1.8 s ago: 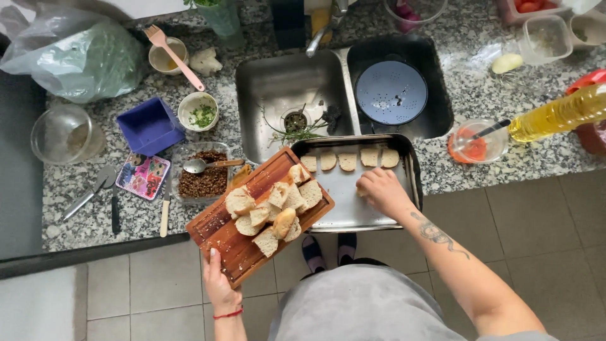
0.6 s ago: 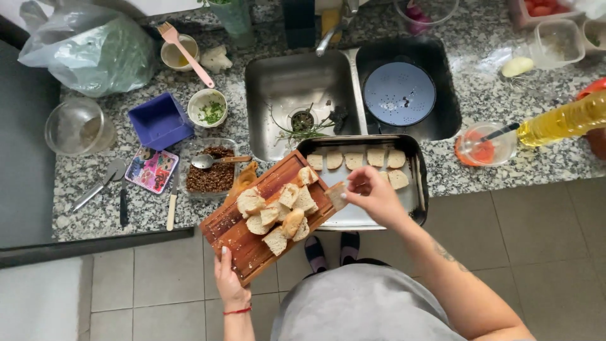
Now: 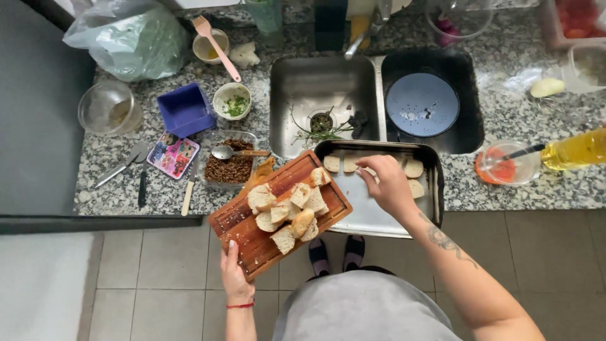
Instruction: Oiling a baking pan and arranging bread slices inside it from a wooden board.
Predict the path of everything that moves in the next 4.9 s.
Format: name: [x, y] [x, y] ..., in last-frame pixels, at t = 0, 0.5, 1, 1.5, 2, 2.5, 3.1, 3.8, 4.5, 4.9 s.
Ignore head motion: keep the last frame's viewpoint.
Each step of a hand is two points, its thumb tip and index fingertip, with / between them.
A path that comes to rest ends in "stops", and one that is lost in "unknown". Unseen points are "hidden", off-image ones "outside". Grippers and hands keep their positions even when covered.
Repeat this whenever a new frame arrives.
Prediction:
wooden cutting board: [279, 215] [277, 216] [274, 219] [266, 228] [257, 231] [259, 225] [261, 226] [248, 233] [261, 214] [259, 212]
small crusty bread piece: [320, 176] [357, 156] [357, 170] [357, 187] stops
small bread slice: hidden [313, 180] [313, 180] [345, 164] [346, 185] stops
white bread slice: hidden hidden hidden hidden hidden [291, 208] [305, 206] [327, 186] stops
white bread slice: hidden hidden hidden hidden hidden hidden [276, 218] [276, 218] [293, 202] [334, 209]
left hand: [233, 242]/[233, 232] [231, 247]/[230, 237] [227, 251]/[228, 242] [220, 261]/[220, 250] [212, 267]/[212, 256] [218, 259]/[218, 249] [219, 262]/[220, 253] [205, 271]/[207, 259] [222, 245]/[223, 235] [214, 245]/[214, 236]
right hand: [359, 173]/[357, 164] [361, 171]/[357, 159] [341, 184]/[340, 172] [339, 177]/[337, 165] [343, 192]/[346, 182] [296, 216]/[301, 202] [314, 202]/[309, 193] [330, 190]/[330, 186] [304, 207]/[305, 197] [340, 206]/[336, 202]

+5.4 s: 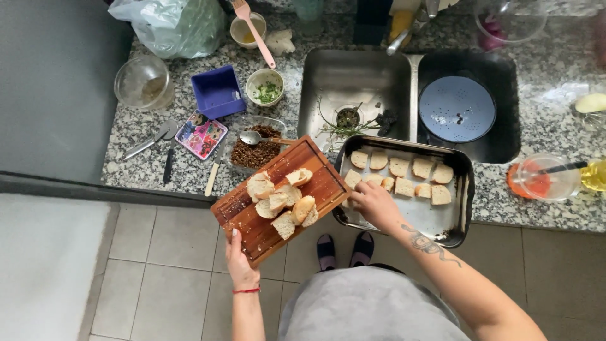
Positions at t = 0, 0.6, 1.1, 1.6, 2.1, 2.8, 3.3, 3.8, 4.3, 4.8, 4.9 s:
wooden cutting board: [280, 201] [296, 194] [290, 198] [294, 197] [299, 201] [290, 203] [295, 203] [300, 202] [297, 204] [303, 198] [304, 198]
golden bread heel: [303, 209] [319, 207] [385, 198] [385, 196] [384, 194] [377, 193] [380, 193] stops
small crusty bread slice: [299, 177] [299, 177] [299, 177] [299, 177] [299, 177] [299, 177] [299, 177] [404, 175] [375, 209] stops
square bread slice: hidden hidden hidden hidden hidden hidden hidden hidden [308, 198] [318, 189] [320, 189]
left hand: [235, 230]/[236, 221] [253, 220]/[254, 210] [247, 223]/[245, 215] [250, 224]/[249, 214] [251, 227]/[252, 216] [245, 230]/[244, 219] [251, 229]/[250, 219] [253, 228]/[252, 218] [250, 227]/[249, 217] [261, 222]/[259, 213] [262, 222]/[261, 213]
right hand: [352, 206]/[354, 202] [335, 206]/[319, 197] [392, 204]/[394, 201] [355, 185]/[355, 174] [393, 176]/[388, 166] [379, 210]/[376, 206] [364, 188]/[360, 178] [397, 182]/[393, 175] [381, 198]/[381, 191] [327, 200]/[333, 190] [330, 197]/[333, 189]

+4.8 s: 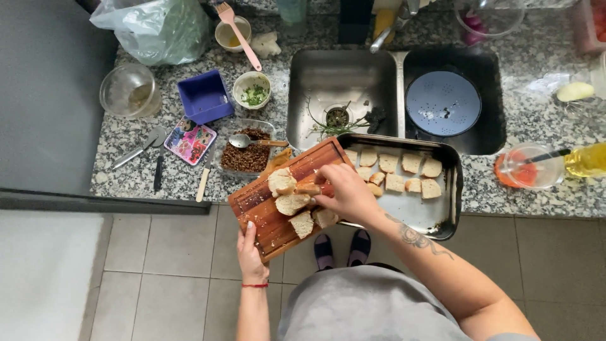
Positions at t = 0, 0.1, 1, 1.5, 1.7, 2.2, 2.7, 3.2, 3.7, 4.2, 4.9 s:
wooden cutting board: [293, 198] [293, 198] [286, 197] [294, 192] [301, 188] [298, 189] [304, 188] [311, 192] [304, 191] [311, 189] [314, 190]
square bread slice: [307, 189] [309, 188] [386, 208] stops
white bread slice: hidden hidden [316, 185] [316, 185] [332, 178] [420, 191] [401, 215] stops
small bread piece: hidden hidden [329, 182] [329, 182] [329, 182] [329, 182] [329, 182] [402, 153] [421, 187] hidden hidden
thick bread slice: [325, 217] [325, 217] [325, 217] [325, 217] [325, 217] [325, 217] [325, 217] [325, 217] [325, 217] [325, 217] [448, 186]
left hand: [251, 224]/[250, 215] [252, 224]/[251, 215] [240, 224]/[239, 215] [253, 217]/[253, 207] [259, 211]/[259, 203] [251, 212]/[249, 202] [254, 212]/[254, 203] [262, 214]/[262, 206] [256, 213]/[253, 204] [264, 212]/[263, 202] [265, 210]/[265, 199]
right hand: [315, 198]/[321, 188] [318, 195]/[320, 187] [396, 207]/[395, 202] [323, 188]/[323, 171] [326, 187]/[327, 176] [424, 193]/[420, 190] [391, 184]/[392, 181] [375, 177]/[373, 160] [413, 204]/[412, 190] [363, 208]/[364, 181] [423, 208]/[421, 186]

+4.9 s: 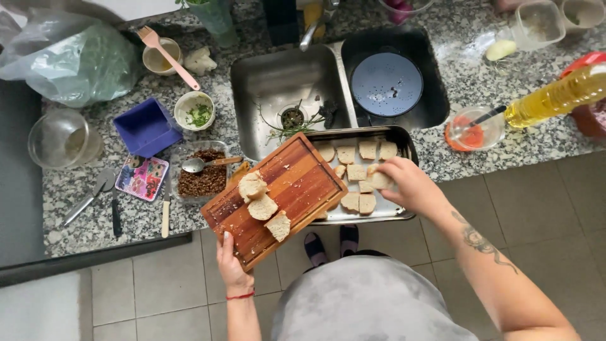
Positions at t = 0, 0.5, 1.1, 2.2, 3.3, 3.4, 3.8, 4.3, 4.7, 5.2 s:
wooden cutting board: [274, 201] [269, 200] [267, 201] [264, 196] [256, 200] [256, 199] [256, 201] [276, 192] [260, 202] [248, 205]
white bread slice: [366, 204] [366, 204] [366, 204] [366, 204] [366, 204] [367, 204] [373, 205] [381, 205] stops
thick bread slice: [381, 178] [396, 196] hidden [394, 196] hidden hidden hidden [399, 201] stops
square bread slice: [277, 225] [277, 225] [277, 225] [277, 225] [277, 225] [277, 225] [277, 225] [279, 221] [370, 191] [361, 206]
left hand: [227, 234]/[227, 221] [223, 233]/[221, 222] [222, 235]/[219, 225] [220, 228]/[218, 217] [212, 235]/[210, 223] [211, 236]/[208, 224] [211, 238]/[209, 225] [229, 224]/[228, 216] [217, 238]/[216, 227] [204, 246]/[203, 234]
right hand: [382, 194]/[376, 173] [406, 198]/[395, 189] [402, 192]/[393, 187] [395, 195]/[391, 195] [372, 211]/[369, 195] [367, 213]/[364, 197] [372, 204]/[369, 187] [287, 229]/[294, 215] [375, 192]/[375, 190] [362, 202]/[363, 198]

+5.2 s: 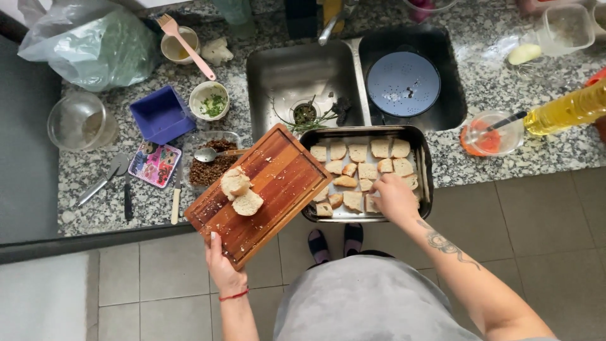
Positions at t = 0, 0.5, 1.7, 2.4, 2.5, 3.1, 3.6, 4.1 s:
wooden cutting board: [259, 196] [254, 199] [249, 203] [249, 203] [250, 202] [280, 203] [243, 222] [236, 222]
left hand: [213, 233]/[212, 221] [210, 236]/[209, 225] [204, 243]/[204, 231] [206, 242]/[204, 232] [206, 242]/[204, 231] [230, 238]/[229, 226] [202, 263]/[201, 253] [195, 267]/[194, 255]
right hand: [372, 200]/[373, 196] [356, 205]/[358, 190] [346, 210]/[345, 208] [335, 205]/[330, 200] [334, 206]/[332, 203] [272, 223]/[270, 220] [336, 182]/[336, 178] [336, 193]/[341, 192]

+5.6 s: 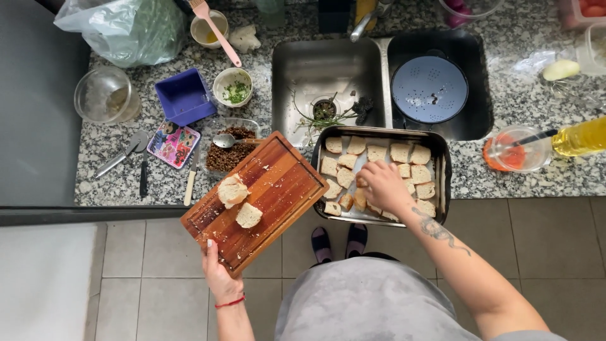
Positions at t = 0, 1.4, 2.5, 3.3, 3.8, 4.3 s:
right hand: [364, 188]/[356, 180] [337, 192]/[327, 177] [362, 182]/[355, 172] [341, 207]/[353, 196] [340, 208]/[347, 200] [365, 185]/[366, 173]

